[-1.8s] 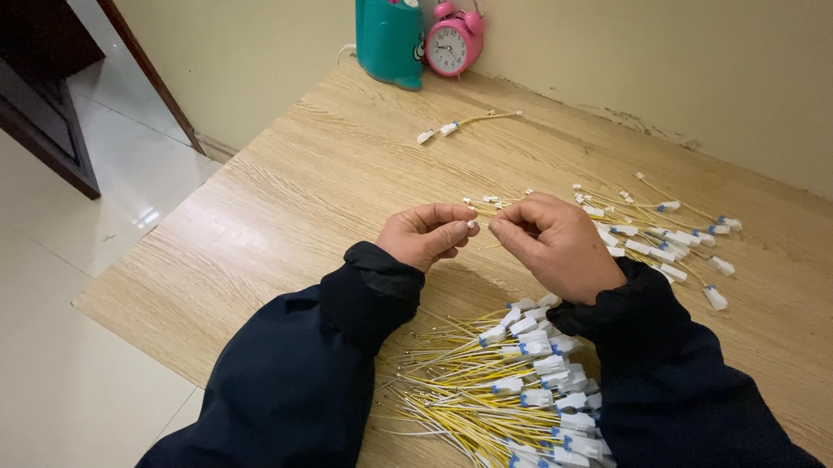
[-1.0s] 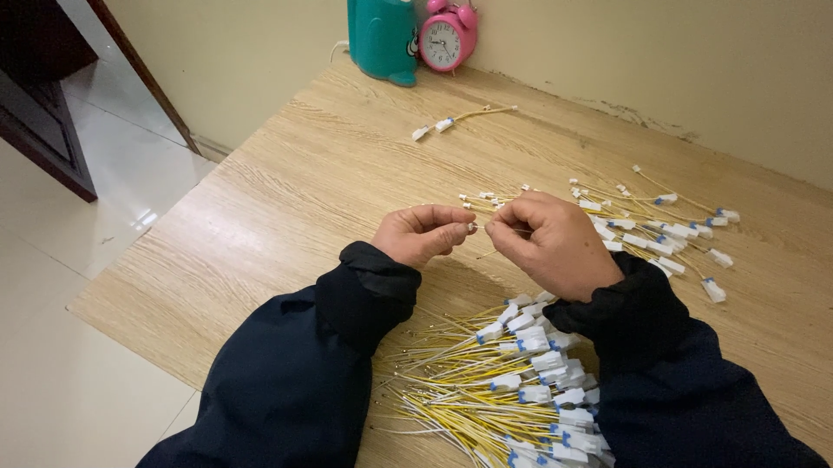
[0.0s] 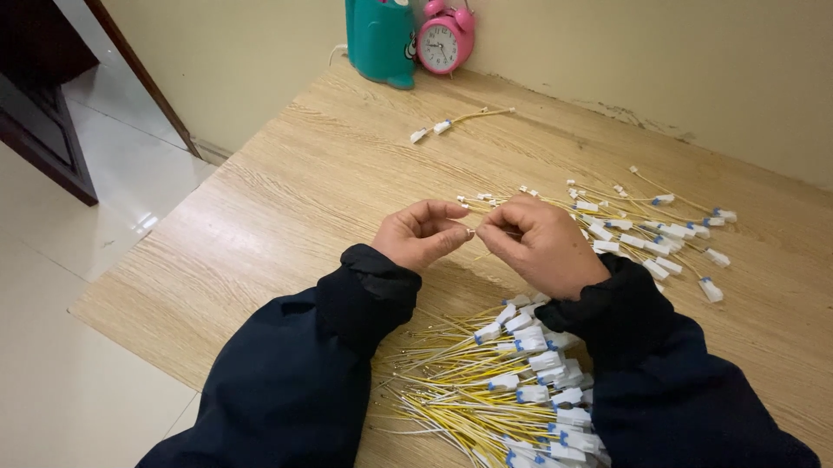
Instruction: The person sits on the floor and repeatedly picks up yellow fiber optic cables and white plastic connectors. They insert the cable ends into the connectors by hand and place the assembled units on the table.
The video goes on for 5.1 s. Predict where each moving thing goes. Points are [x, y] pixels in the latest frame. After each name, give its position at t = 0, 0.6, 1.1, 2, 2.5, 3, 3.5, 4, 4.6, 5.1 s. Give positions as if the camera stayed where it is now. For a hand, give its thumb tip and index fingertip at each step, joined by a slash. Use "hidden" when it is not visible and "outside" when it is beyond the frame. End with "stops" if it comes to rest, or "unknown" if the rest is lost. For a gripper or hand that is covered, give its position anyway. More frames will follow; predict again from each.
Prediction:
yellow cable with white and blue plug: [502, 231] [501, 226] [502, 225] [492, 227] [489, 228] [508, 224] [529, 230] [529, 230] [529, 230] hidden
yellow cable with white and blue plug: [461, 344] [461, 344] [461, 344] [461, 344] [461, 344] [461, 344] [461, 344] [480, 298] [522, 243] [505, 237]
left hand: [467, 233]/[465, 210] [458, 224]/[457, 205] [461, 229]/[460, 207] [463, 233]/[462, 211] [465, 233]/[462, 210] [462, 233]/[459, 211] [469, 239]/[473, 222] [489, 253]/[500, 259] [483, 251]/[480, 259] [475, 247]/[474, 242]
right hand: [484, 229]/[482, 232] [479, 229]/[476, 234] [479, 223]/[486, 233] [485, 227]/[494, 238] [481, 226]/[491, 237] [491, 221]/[496, 221] [495, 321]/[490, 304] [523, 288]/[523, 281] [563, 234]/[558, 226] [507, 232]/[505, 224]

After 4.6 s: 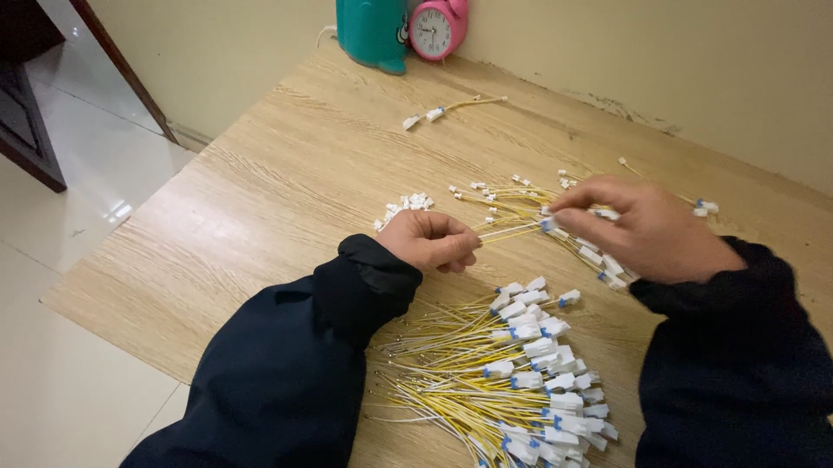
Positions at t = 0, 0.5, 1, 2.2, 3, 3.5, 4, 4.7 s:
yellow cable with white and blue plug: [518, 230] [499, 224] [492, 222] [491, 216] [490, 212] [491, 212] [495, 215] [501, 218]
left hand: [477, 239]/[474, 247] [468, 235]/[467, 230] [417, 193]/[419, 184] [450, 214]/[449, 203] [455, 217]/[456, 198] stops
right hand: [559, 221]/[553, 214] [502, 220]/[500, 212] [486, 225]/[485, 227] [483, 220]/[479, 217] [485, 212]/[481, 217] [487, 214]/[482, 219] stops

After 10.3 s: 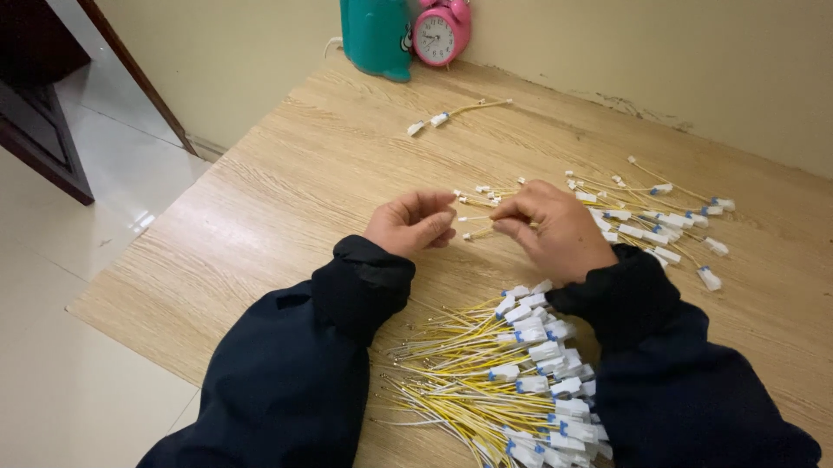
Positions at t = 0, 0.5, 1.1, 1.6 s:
yellow cable with white and blue plug: [508, 218] [538, 225] hidden hidden
small white connector: [462, 218] [493, 219] stops
yellow cable with white and blue plug: [475, 322] [475, 322] [487, 287] [501, 229]
left hand: [452, 218]/[452, 200] [468, 237]/[472, 221] [484, 246]/[490, 239] [475, 240]/[477, 243]
right hand: [494, 220]/[490, 216] [505, 302]/[508, 288] [530, 255]/[523, 262] [535, 213]/[525, 211]

